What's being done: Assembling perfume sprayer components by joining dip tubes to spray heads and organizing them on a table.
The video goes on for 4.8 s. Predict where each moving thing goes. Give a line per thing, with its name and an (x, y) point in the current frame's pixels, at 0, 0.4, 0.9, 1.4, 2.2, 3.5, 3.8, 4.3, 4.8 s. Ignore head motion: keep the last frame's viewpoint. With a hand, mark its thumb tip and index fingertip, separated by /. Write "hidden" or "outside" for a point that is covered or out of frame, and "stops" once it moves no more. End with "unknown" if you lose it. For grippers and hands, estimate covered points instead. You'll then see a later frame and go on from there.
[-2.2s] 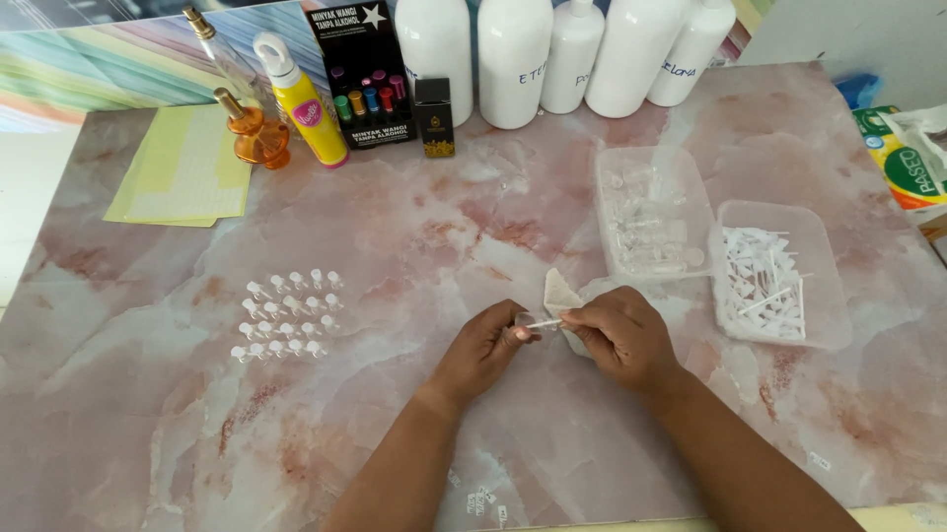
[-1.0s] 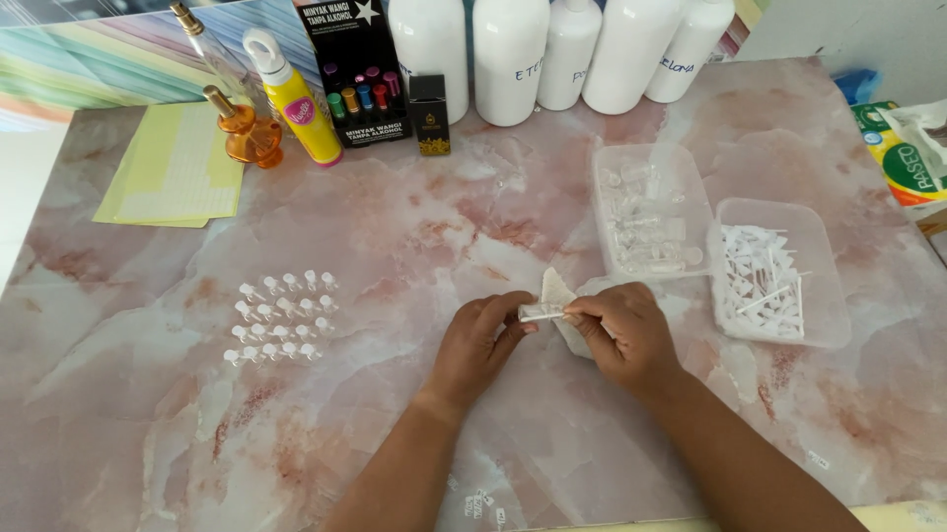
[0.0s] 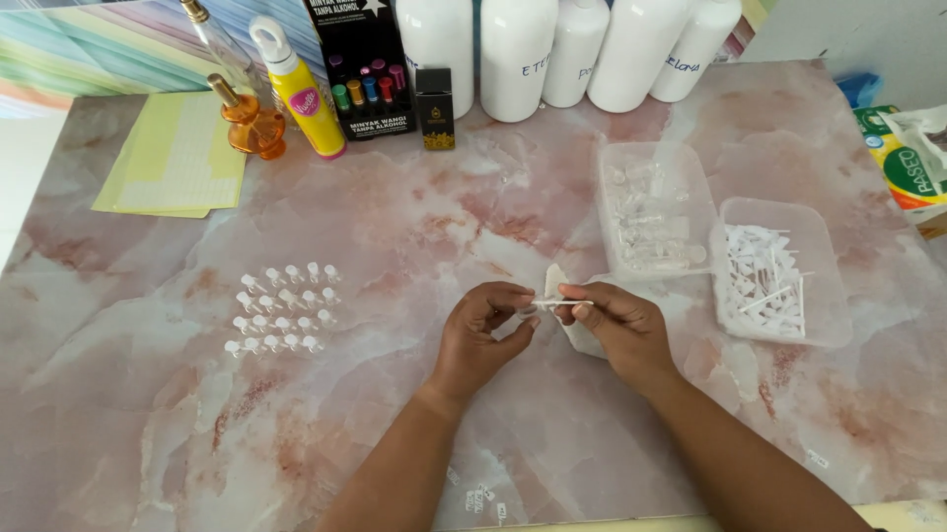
right hand: (576, 307)/(565, 290) (580, 298)/(570, 301) (571, 310)/(568, 302) (567, 319)/(557, 309) (568, 310)/(566, 316) (568, 311)/(568, 308) stops

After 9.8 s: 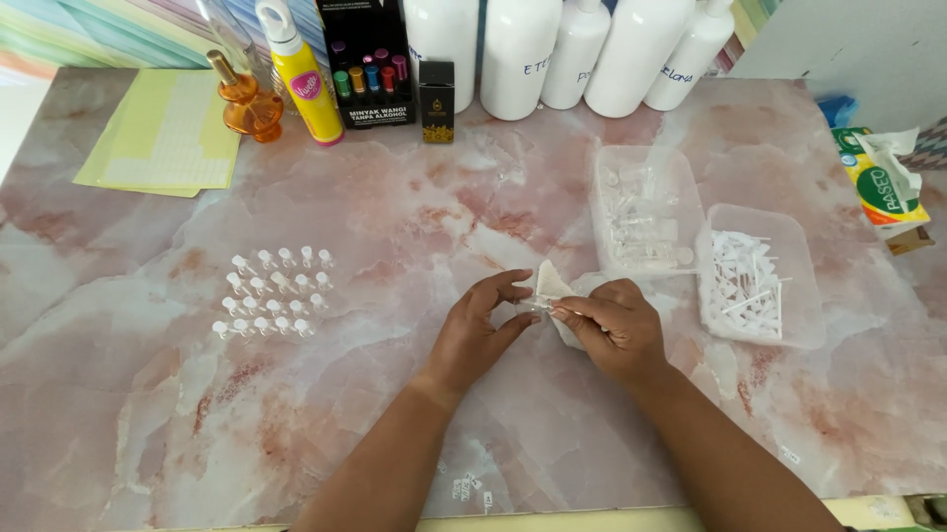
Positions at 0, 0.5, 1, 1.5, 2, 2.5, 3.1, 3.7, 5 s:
left hand: (533, 318)/(524, 276) (540, 321)/(530, 279) (539, 327)/(531, 279) (537, 326)/(529, 279) (535, 318)/(539, 294) (535, 317)/(536, 292) (537, 319)/(537, 293) (541, 325)/(537, 293) (540, 329)/(544, 297)

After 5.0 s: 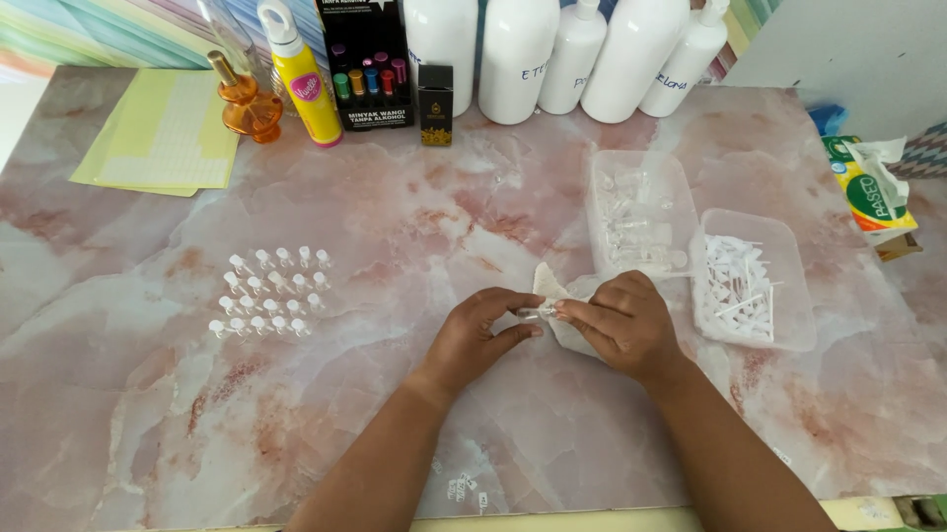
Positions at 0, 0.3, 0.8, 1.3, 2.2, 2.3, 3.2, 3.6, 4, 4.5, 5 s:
left hand: (538, 330)/(541, 298) (534, 321)/(539, 296) (532, 319)/(538, 296) (533, 316)/(535, 290) (535, 324)/(528, 282) (535, 324)/(529, 281) (534, 327)/(533, 284) (537, 330)/(539, 299) stops
right hand: (564, 308)/(558, 304) (564, 314)/(558, 316) (558, 314)/(557, 312) (562, 303)/(559, 303) (560, 312)/(557, 309) (563, 306)/(559, 303) (558, 317)/(557, 312) (562, 315)/(555, 315) (578, 281)/(566, 290) (564, 297)/(561, 297) (570, 291)/(564, 298)

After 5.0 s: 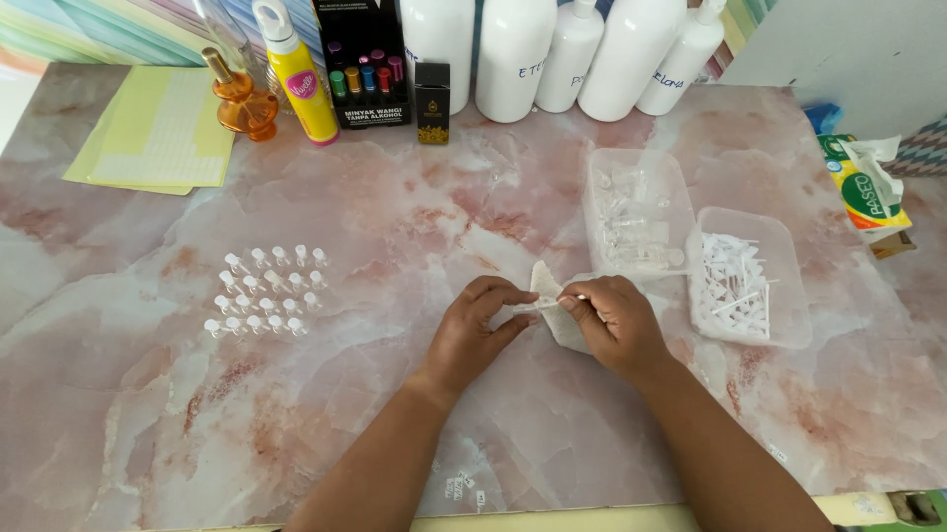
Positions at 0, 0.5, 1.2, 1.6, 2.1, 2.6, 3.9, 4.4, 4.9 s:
left hand: (529, 319)/(532, 296) (531, 318)/(533, 294) (534, 326)/(525, 292) (529, 316)/(523, 291) (529, 316)/(532, 298) (529, 317)/(517, 287) (533, 321)/(526, 293) (528, 314)/(524, 290) (520, 301)/(540, 284)

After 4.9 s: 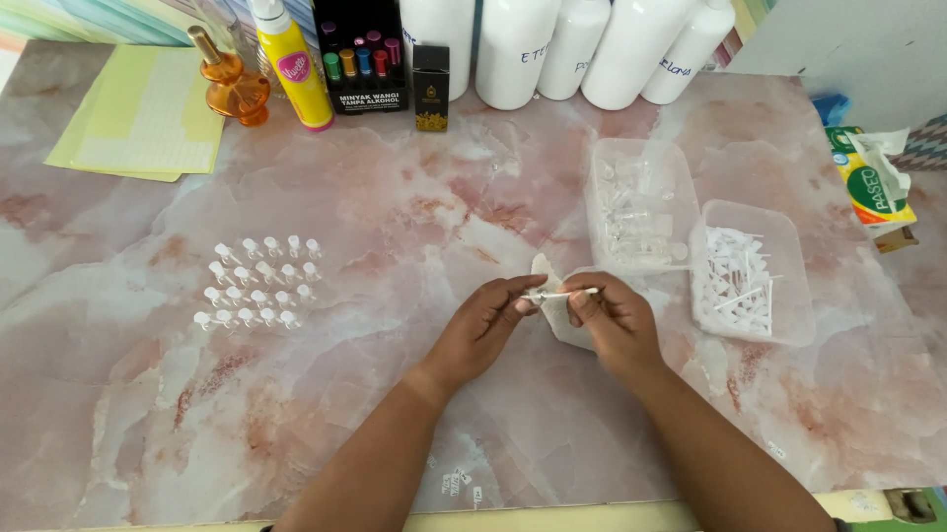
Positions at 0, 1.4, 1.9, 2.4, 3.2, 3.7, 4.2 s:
white cotton swab: (561, 294) (564, 298) (566, 299) (569, 298) (552, 294) (580, 274) (573, 289)
left hand: (522, 296)/(543, 279) (534, 309)/(540, 285) (536, 314)/(536, 282) (539, 314)/(543, 285) (534, 308)/(534, 280) (526, 299)/(524, 274) (525, 299)/(528, 273)
right hand: (575, 292)/(560, 289) (570, 289)/(562, 302) (570, 294)/(566, 288) (568, 294)/(563, 295) (564, 291)/(559, 293) (592, 274)/(589, 272) (586, 284)/(582, 284)

